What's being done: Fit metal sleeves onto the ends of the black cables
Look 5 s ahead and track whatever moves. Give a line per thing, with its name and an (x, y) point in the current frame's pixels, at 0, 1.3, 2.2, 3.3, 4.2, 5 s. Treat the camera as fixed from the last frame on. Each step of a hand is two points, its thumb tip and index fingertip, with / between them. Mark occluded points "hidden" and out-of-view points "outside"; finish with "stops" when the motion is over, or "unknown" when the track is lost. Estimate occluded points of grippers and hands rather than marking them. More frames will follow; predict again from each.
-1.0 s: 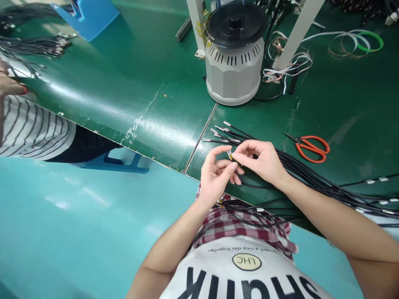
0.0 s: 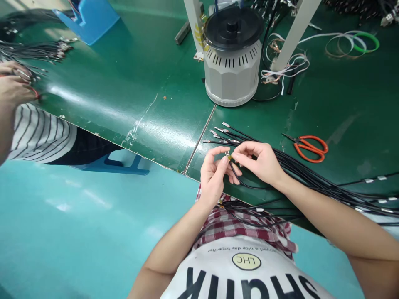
black cable with metal connector: hidden hidden hidden hidden (241, 146) (241, 185)
left hand: (226, 159)/(228, 151) (235, 162)/(234, 164) (235, 162)/(229, 159) (236, 164)/(238, 166) (223, 175)/(221, 174) (225, 157)/(232, 154)
right hand: (232, 155)/(234, 160) (235, 156)/(232, 156) (235, 154)/(231, 154) (237, 158)/(234, 160) (245, 148)/(246, 149) (241, 151)/(234, 147)

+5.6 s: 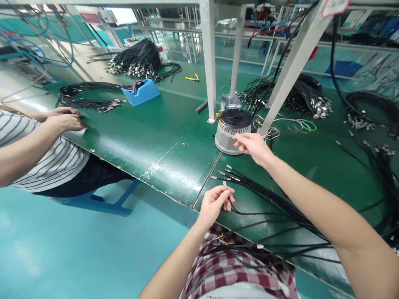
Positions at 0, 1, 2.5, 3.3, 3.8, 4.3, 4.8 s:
black cable with metal connector: (243, 213) (238, 215) (241, 191) (247, 204) (249, 214) stops
small piece of yellow tape: hidden (212, 147) hidden hidden (239, 191) stops
left hand: (229, 190)/(234, 192) (228, 192)/(233, 194) (241, 188)/(237, 191) (236, 191)/(230, 182) (243, 198)/(238, 184) stops
right hand: (236, 133)/(234, 138) (213, 146)/(211, 150) (238, 192)/(237, 186) (244, 187)/(243, 187) (241, 193)/(241, 193) stops

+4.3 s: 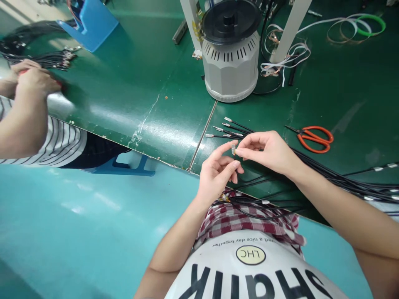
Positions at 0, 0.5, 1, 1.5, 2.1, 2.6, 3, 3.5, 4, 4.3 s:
left hand: (241, 162)/(235, 142) (241, 162)/(236, 143) (241, 161)/(236, 142) (240, 161)/(235, 141) (241, 163)/(236, 142) (241, 162)/(236, 142) (241, 163)/(236, 143) (235, 153)/(237, 144) (238, 158)/(231, 155) (237, 158)/(233, 159)

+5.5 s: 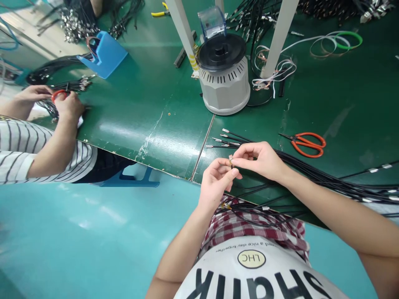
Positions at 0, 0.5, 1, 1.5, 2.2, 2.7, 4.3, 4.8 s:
black cable with metal connector: (247, 189) (246, 190) (247, 189) (236, 187) hidden hidden hidden hidden
black cable with metal connector: hidden hidden hidden (241, 147) (234, 177) (225, 182) (235, 189) (240, 184)
small piece of yellow tape: (231, 163) (231, 165) (221, 163) hidden hidden hidden hidden hidden
left hand: (236, 169)/(232, 168) (235, 173)/(238, 173) (224, 166)/(225, 160) (214, 172)/(207, 166) (217, 164)/(223, 166) (218, 167)/(221, 174) (213, 163)/(216, 165) (217, 160)/(219, 162)
right hand: (233, 164)/(233, 162) (233, 169)/(232, 165) (241, 145)/(238, 148) (245, 148)/(248, 149) (233, 174)/(232, 178) (222, 174)/(229, 179) unknown

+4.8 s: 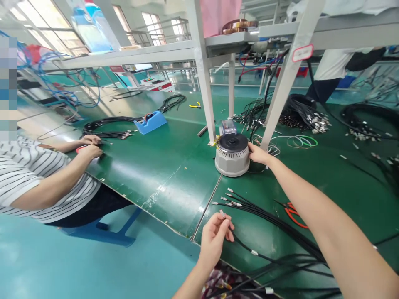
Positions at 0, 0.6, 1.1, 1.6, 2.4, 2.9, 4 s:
black cable with metal connector: (247, 248) (248, 246) (246, 248) (241, 247) (235, 250) (235, 252) (237, 249)
right hand: (250, 158)/(240, 143) (250, 156)/(241, 144) (250, 156)/(239, 143) (244, 158)/(243, 157) (223, 151)/(214, 158) (221, 149)/(212, 157) (222, 153)/(218, 155)

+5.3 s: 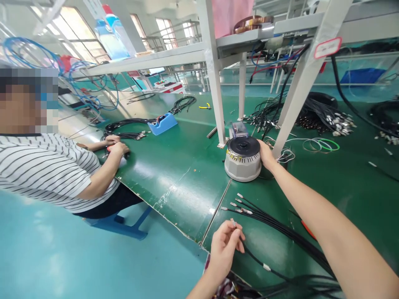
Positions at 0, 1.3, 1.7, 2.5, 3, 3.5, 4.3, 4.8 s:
black cable with metal connector: (257, 261) (259, 260) (256, 255) (255, 257) (251, 255) (262, 289) stops
small piece of yellow tape: hidden (273, 145) (261, 255) (251, 247) (251, 243) (253, 243) (249, 245) (250, 246)
left hand: (238, 229)/(239, 230) (240, 229)/(239, 231) (251, 247)/(252, 242) (251, 250)/(248, 250) (249, 247)/(248, 246) (250, 252)/(242, 235) (254, 256)/(251, 231) (255, 257)/(252, 232)

